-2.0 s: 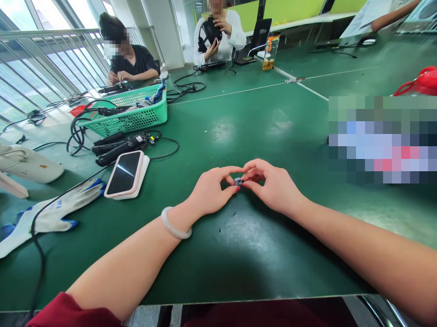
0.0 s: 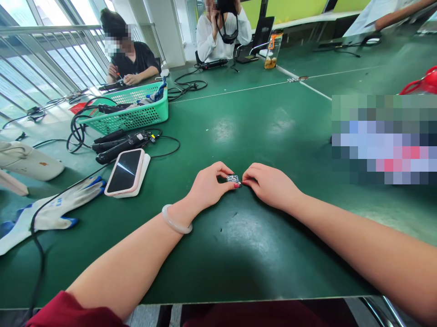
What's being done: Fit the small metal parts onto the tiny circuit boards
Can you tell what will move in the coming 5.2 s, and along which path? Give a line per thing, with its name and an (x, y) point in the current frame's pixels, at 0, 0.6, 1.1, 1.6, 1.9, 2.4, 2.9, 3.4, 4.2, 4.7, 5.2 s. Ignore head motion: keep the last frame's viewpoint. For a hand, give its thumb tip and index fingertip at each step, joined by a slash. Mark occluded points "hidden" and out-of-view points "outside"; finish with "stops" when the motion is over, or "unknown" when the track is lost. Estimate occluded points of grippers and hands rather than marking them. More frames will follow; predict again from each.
right hand: (246, 179)/(245, 185) (245, 179)/(245, 184) (242, 179)/(240, 186) (242, 179)/(237, 184) (244, 179)/(241, 180) (243, 184)/(242, 190) (244, 179)/(243, 182) (239, 184)/(235, 175) (237, 186)/(239, 190) (250, 180)/(249, 187) (243, 179)/(241, 184)

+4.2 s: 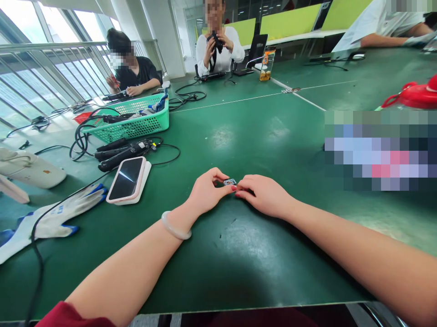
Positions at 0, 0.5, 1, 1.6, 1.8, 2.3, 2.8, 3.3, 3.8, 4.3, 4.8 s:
tiny circuit board: hidden hidden hidden hidden hidden hidden hidden hidden (230, 178) (219, 172) (237, 186)
left hand: (237, 187)/(227, 182) (239, 193)/(229, 186) (241, 197)/(233, 188) (191, 169)/(196, 163) (166, 172)/(170, 170) (173, 170)/(171, 166) (169, 163)/(175, 162) (222, 171)/(229, 171) (233, 178)/(237, 173) (221, 174)/(224, 167) (240, 194)/(243, 178)
right hand: (236, 193)/(238, 196) (248, 187)/(248, 193) (241, 186)/(239, 191) (247, 179)/(244, 181) (248, 179)/(244, 181) (249, 179)/(246, 182) (249, 179)/(245, 183) (242, 190)/(238, 187) (239, 191)/(233, 188) (243, 187)/(241, 192) (242, 184)/(242, 190)

